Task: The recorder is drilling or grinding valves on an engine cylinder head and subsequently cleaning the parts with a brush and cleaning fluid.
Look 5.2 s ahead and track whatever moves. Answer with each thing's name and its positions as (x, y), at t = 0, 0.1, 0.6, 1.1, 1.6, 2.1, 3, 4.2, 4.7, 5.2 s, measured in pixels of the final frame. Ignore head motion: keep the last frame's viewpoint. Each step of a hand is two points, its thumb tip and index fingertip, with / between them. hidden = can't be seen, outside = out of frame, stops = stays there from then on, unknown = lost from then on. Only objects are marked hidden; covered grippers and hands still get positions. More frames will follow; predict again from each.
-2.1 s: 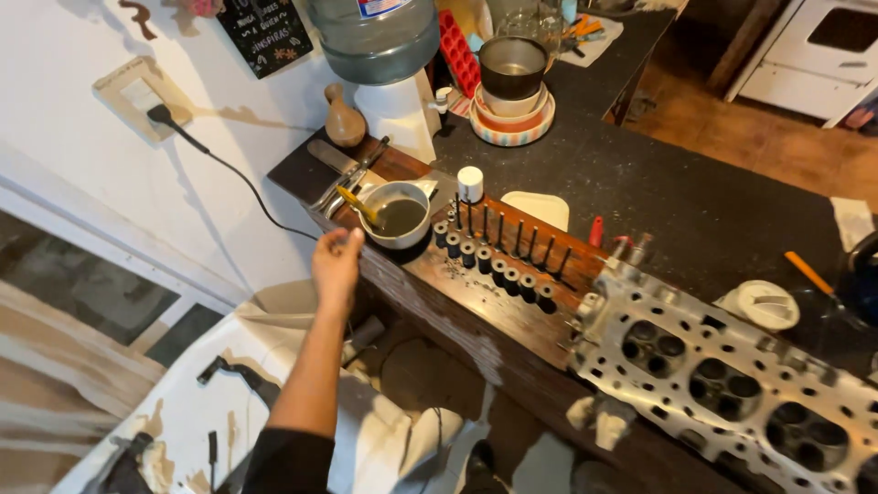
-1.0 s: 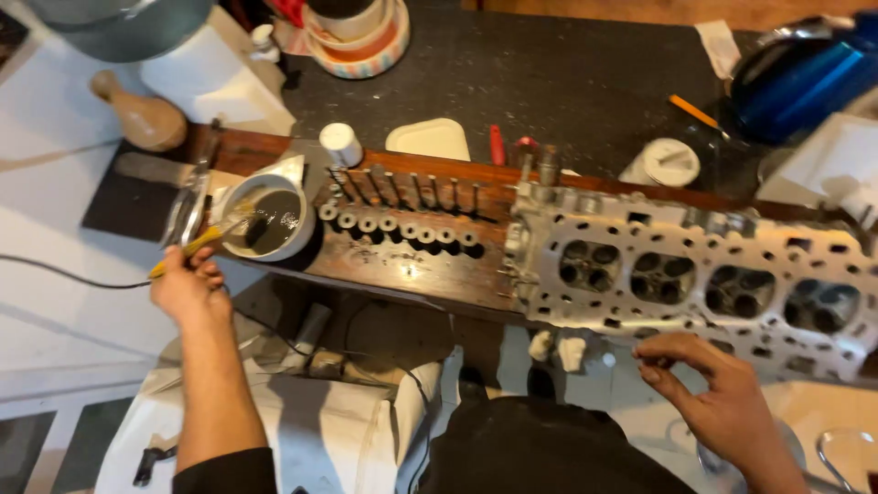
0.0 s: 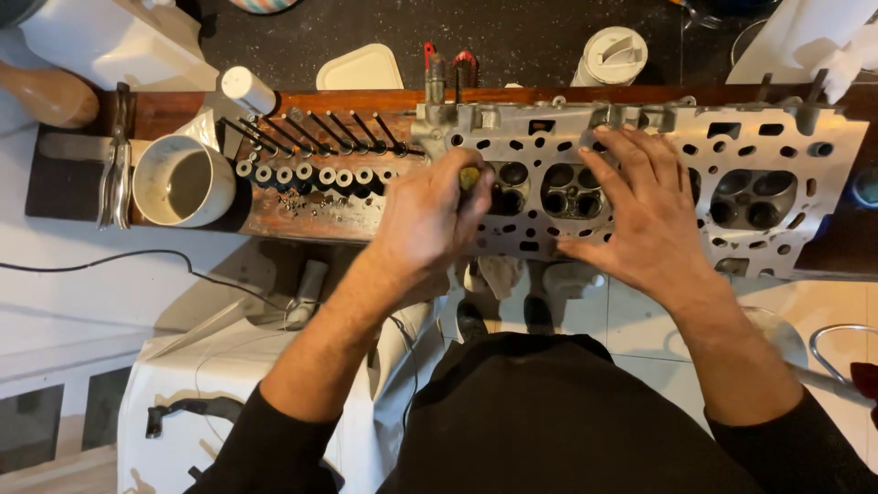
yellow-handled paintbrush: (469, 181) (469, 189) (454, 174) (462, 179) (481, 178) (452, 169) (163, 193) (120, 207) (222, 182) (584, 117)
round metal pot of dark cleaning fluid: (184, 181) (184, 181) (184, 181) (184, 181) (184, 181) (184, 181) (184, 181) (165, 185) (309, 169) (682, 162)
left hand: (484, 182)/(476, 178) (485, 182)/(476, 184) (477, 164)/(469, 168) (477, 172)/(468, 179) (494, 173)/(484, 180) (462, 166)/(456, 167) (145, 186)/(147, 194) (128, 209)/(146, 230) (241, 191)/(251, 199) (596, 144)/(575, 122)
right hand: (551, 248)/(583, 147) (559, 245)/(587, 147) (563, 240)/(590, 146) (559, 246)/(587, 145) (574, 233)/(586, 147) (553, 244)/(589, 145) (562, 252)/(590, 154) (203, 161)/(198, 130) (373, 168)/(367, 105) (776, 200)/(728, 132)

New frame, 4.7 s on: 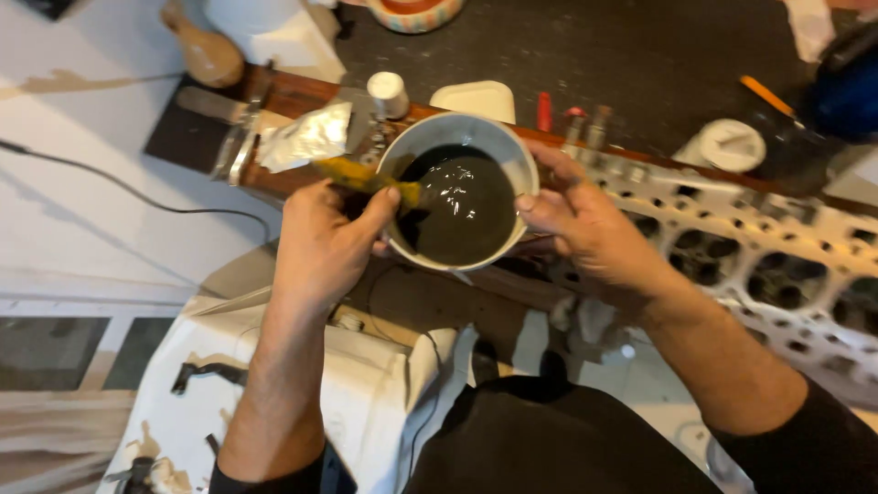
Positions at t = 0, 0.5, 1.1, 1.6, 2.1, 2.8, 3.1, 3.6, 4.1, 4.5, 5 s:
yellow-handled paintbrush: (377, 184) (715, 203) (805, 263) (749, 200) (605, 234) (621, 229) (628, 234) (644, 241) (622, 225) (624, 222) (637, 225)
round metal pot of dark cleaning fluid: (457, 191) (785, 260) (773, 299) (829, 257) (864, 276) (839, 274) (829, 274) (819, 266) (823, 272) (815, 268) (809, 270)
left hand: (393, 196)/(391, 203) (723, 229)/(703, 205) (806, 261)/(786, 244) (713, 166)/(705, 167) (600, 219)/(596, 221) (638, 220)/(626, 223) (644, 219)/(634, 218) (653, 225)/(644, 227) (646, 219)/(635, 221) stops
right hand: (516, 203)/(512, 148) (877, 314)/(827, 243) outside outside outside outside/(875, 255) outside/(874, 255) outside/(865, 259) outside/(862, 260) outside/(856, 261) outside/(844, 262)

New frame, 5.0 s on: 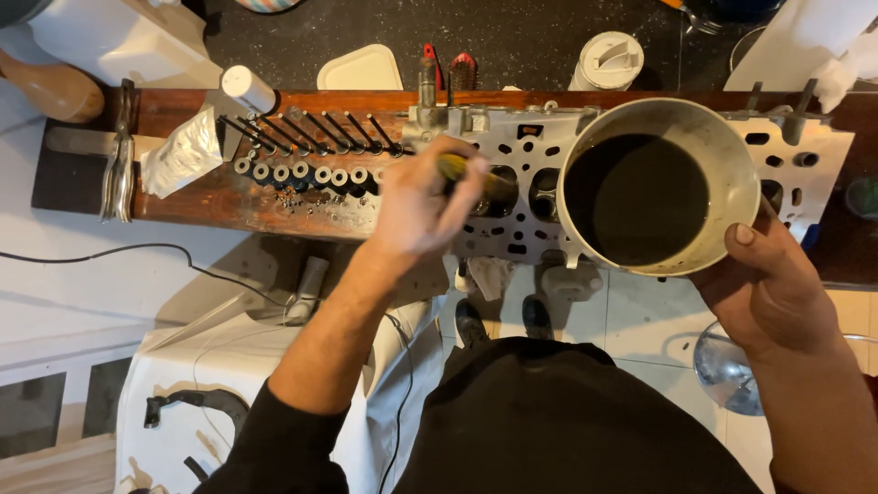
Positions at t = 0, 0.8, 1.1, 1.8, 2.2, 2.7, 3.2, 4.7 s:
yellow-handled paintbrush: (472, 177) (467, 174) (488, 166) (541, 178) (510, 157) (444, 180) (466, 171) (502, 138)
round metal pot of dark cleaning fluid: (660, 187) (652, 190) (650, 188) (622, 194) (623, 191) (643, 192) (638, 194) (648, 185)
left hand: (475, 165)/(467, 170) (480, 171)/(468, 172) (493, 168)/(479, 175) (554, 168)/(549, 156) (462, 121)/(468, 130) (440, 161)/(435, 171) (477, 169)/(470, 174) (496, 144)/(483, 152)
right hand: (732, 242)/(700, 169) (720, 246)/(692, 171) (720, 243)/(693, 171) (692, 247)/(677, 172) (692, 244)/(679, 175) (710, 246)/(694, 176) (705, 248)/(683, 176) (713, 242)/(695, 166)

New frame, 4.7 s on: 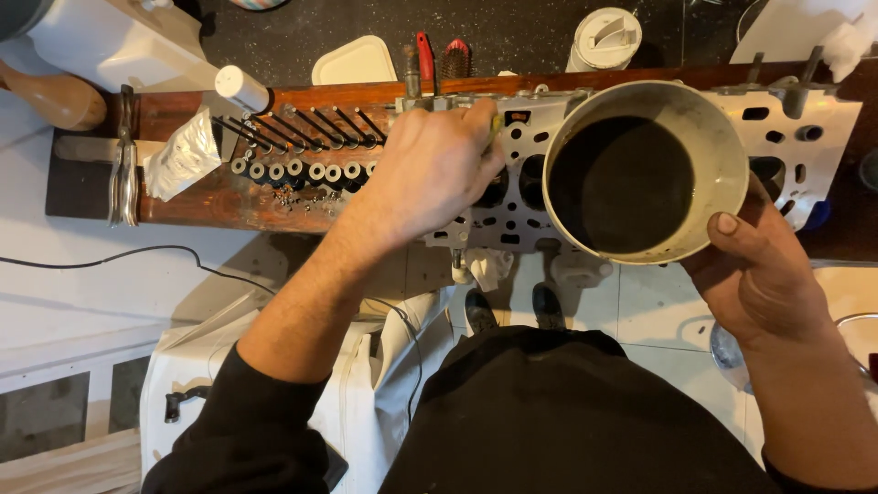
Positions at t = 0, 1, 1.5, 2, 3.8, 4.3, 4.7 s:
yellow-handled paintbrush: (494, 128) (464, 146) (482, 153) (472, 144) (457, 276) (428, 217) (429, 207)
round metal pot of dark cleaning fluid: (646, 172) (647, 179) (644, 178) (647, 177) hidden (660, 232) (649, 216)
left hand: (488, 134)/(476, 143) (485, 142)/(475, 153) (493, 150)/(483, 161) (484, 146)/(473, 157) (469, 310)/(468, 303) (444, 213)/(438, 201) (454, 208)/(443, 202)

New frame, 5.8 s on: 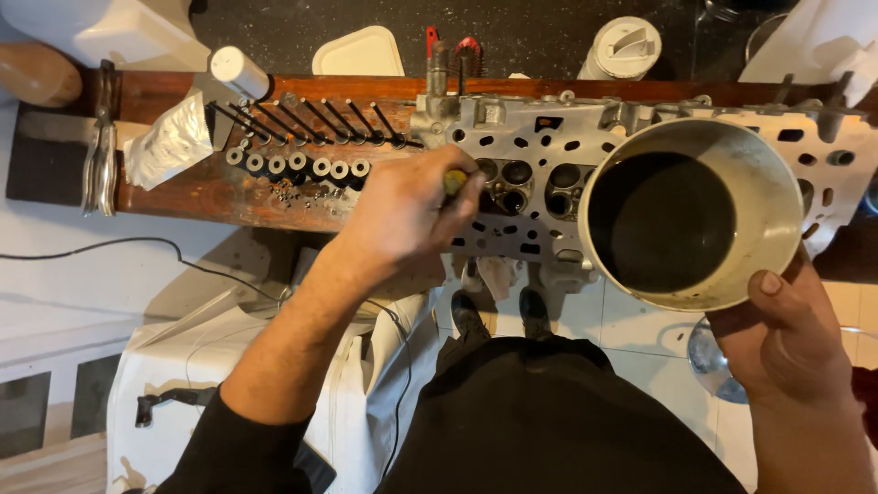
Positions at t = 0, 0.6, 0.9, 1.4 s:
yellow-handled paintbrush: (457, 184) (479, 181) (472, 184) (585, 222)
round metal pot of dark cleaning fluid: (691, 214) (689, 212) (684, 213) (653, 218)
left hand: (481, 182)/(472, 184) (503, 187)/(496, 186) (475, 172)/(466, 176) (612, 229)/(606, 214)
right hand: (757, 287)/(741, 203) (754, 286)/(742, 203) (747, 283)/(737, 191) (722, 285)/(711, 196)

